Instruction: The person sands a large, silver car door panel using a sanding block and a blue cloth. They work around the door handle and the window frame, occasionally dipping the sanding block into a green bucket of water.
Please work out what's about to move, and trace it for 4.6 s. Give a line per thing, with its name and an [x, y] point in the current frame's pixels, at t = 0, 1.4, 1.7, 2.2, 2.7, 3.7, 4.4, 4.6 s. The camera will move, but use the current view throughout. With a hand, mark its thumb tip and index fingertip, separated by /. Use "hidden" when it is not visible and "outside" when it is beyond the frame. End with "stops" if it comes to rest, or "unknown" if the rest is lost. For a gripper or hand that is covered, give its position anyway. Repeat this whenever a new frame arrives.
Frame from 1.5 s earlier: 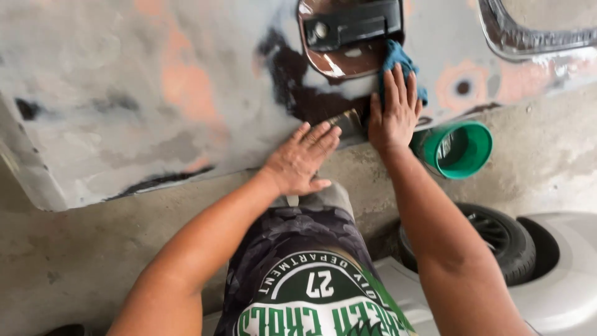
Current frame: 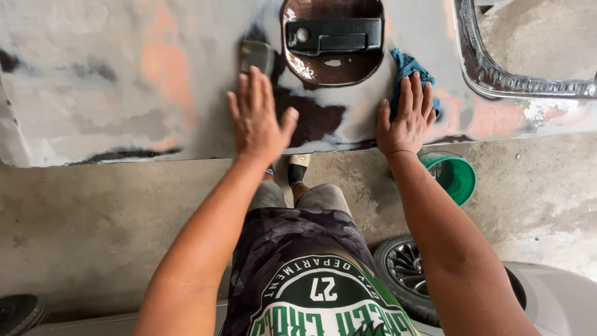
dark sanding block: [257, 65] [326, 113] [248, 69] [301, 110] [339, 133] [288, 87] [316, 130] [257, 88]
left hand: [288, 107]/[260, 73] [330, 147]/[310, 102] [294, 120]/[270, 82] [314, 158]/[298, 115] [332, 173]/[329, 127] [308, 144]/[298, 102] [311, 185]/[315, 148] [283, 128]/[257, 95]

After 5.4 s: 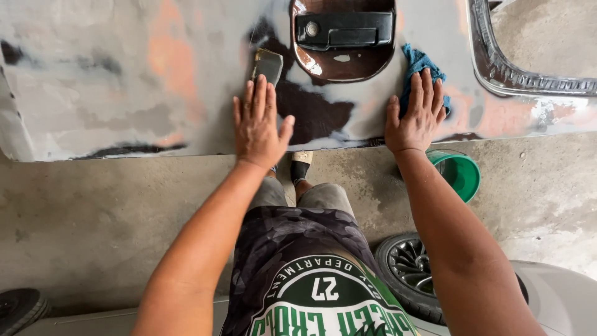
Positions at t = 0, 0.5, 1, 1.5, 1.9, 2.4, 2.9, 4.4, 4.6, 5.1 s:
dark sanding block: [266, 74] [318, 95] [305, 146] [182, 94] [159, 90] [158, 91] [168, 84] [209, 43] [205, 38] outside
blue cloth: [424, 77] [423, 76] [425, 81] [265, 120] [379, 106] [218, 132] [316, 109] hidden [239, 10] outside
left hand: [291, 114]/[268, 81] [336, 144]/[314, 96] [295, 200]/[302, 158] [213, 134]/[188, 100] [198, 136]/[167, 98] [195, 136]/[166, 98] [208, 129]/[176, 92] [251, 71]/[214, 49] [249, 68]/[213, 45] [283, 9]/outside
right hand: [394, 100]/[416, 74] [394, 99]/[416, 72] [395, 102]/[419, 76] [259, 162]/[248, 128] [363, 136]/[379, 113] [220, 176]/[209, 140] [314, 144]/[317, 112] unknown

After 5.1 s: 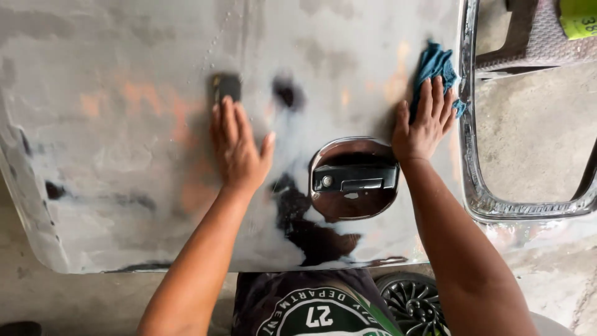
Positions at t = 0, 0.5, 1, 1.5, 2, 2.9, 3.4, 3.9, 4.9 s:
dark sanding block: [226, 95] [290, 47] [397, 105] [323, 12] [309, 5] [387, 87] [310, 23] [401, 49] [292, 29]
blue cloth: [436, 78] [437, 88] [439, 91] [437, 91] [441, 93] [440, 93] [440, 90] [439, 89] [441, 94]
left hand: [275, 138]/[241, 107] [326, 107]/[300, 66] [368, 130]/[358, 79] [344, 90]/[328, 47] [338, 64]/[308, 25] [368, 131]/[361, 83] [357, 93]/[336, 49] [392, 104]/[371, 55] [340, 98]/[322, 62]
right hand: [409, 98]/[435, 77] [404, 113]/[428, 89] [404, 116]/[430, 94] [404, 118]/[429, 96] [404, 119]/[429, 96] [406, 119]/[431, 94] stops

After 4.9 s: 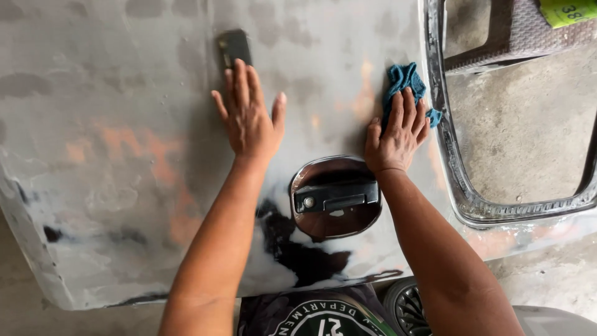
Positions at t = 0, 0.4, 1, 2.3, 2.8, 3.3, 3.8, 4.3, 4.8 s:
dark sanding block: [236, 56] [229, 62] [335, 105] [355, 171] stops
blue cloth: [408, 93] [407, 92] [393, 132] [308, 254] [288, 298] [294, 327] outside [314, 334] [301, 275]
left hand: [304, 110]/[281, 78] [294, 105]/[264, 74] [353, 143]/[325, 103] [301, 264]/[304, 269] [239, 298]/[246, 304] [192, 293]/[233, 289] [287, 287]/[298, 260] [261, 309]/[266, 300] [237, 269]/[224, 261]
right hand: [378, 124]/[400, 93] [377, 122]/[400, 91] [384, 160]/[389, 141] [323, 263]/[327, 242] [346, 292]/[336, 280] [323, 333]/[324, 319] outside outside [371, 278]/[374, 260]

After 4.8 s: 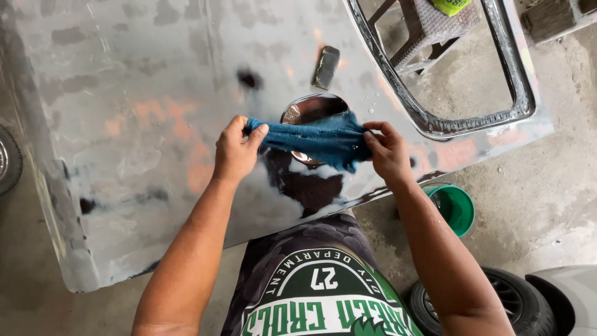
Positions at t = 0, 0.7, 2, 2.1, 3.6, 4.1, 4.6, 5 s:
dark sanding block: [326, 67] [326, 67] [326, 67] [326, 67] [361, 63] [362, 68] [364, 64] [360, 69]
blue cloth: [312, 140] [320, 128] [319, 115] [314, 98] [251, 35] [293, 88] [337, 39] [224, 80]
left hand: [266, 127]/[255, 130] [265, 127]/[267, 113] [284, 125]/[290, 120] [283, 120]/[288, 114] [274, 53]/[260, 32] [299, 102]/[295, 82] [350, 54]/[345, 35] [250, 85]/[230, 70]
right hand: [364, 135]/[363, 127] [390, 119]/[384, 110] [327, 111]/[327, 104] [327, 97]/[327, 90] [362, 77]/[359, 67] stops

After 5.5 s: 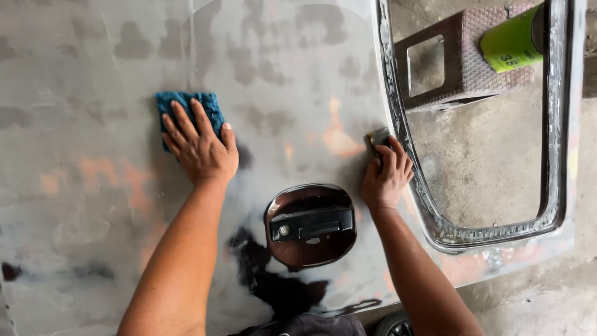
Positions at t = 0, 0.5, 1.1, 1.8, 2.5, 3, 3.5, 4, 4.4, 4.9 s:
dark sanding block: [381, 147] [354, 88] [281, 118] [368, 68] [262, 137] [288, 97] [325, 50] [235, 97] [299, 113] [257, 158]
right hand: [371, 157]/[374, 144] [338, 115]/[331, 98] [303, 130]/[295, 121] [330, 103]/[324, 89] [306, 129]/[289, 117] [308, 121]/[299, 111] [310, 78]/[305, 62] [268, 111]/[251, 95] [324, 129]/[315, 114] [294, 166]/[282, 159]

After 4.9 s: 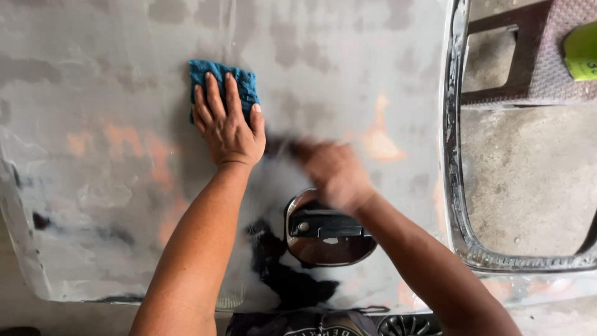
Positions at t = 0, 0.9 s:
dark sanding block: [289, 148] [312, 96]
right hand: [326, 161]/[314, 151] [335, 123]/[326, 106]

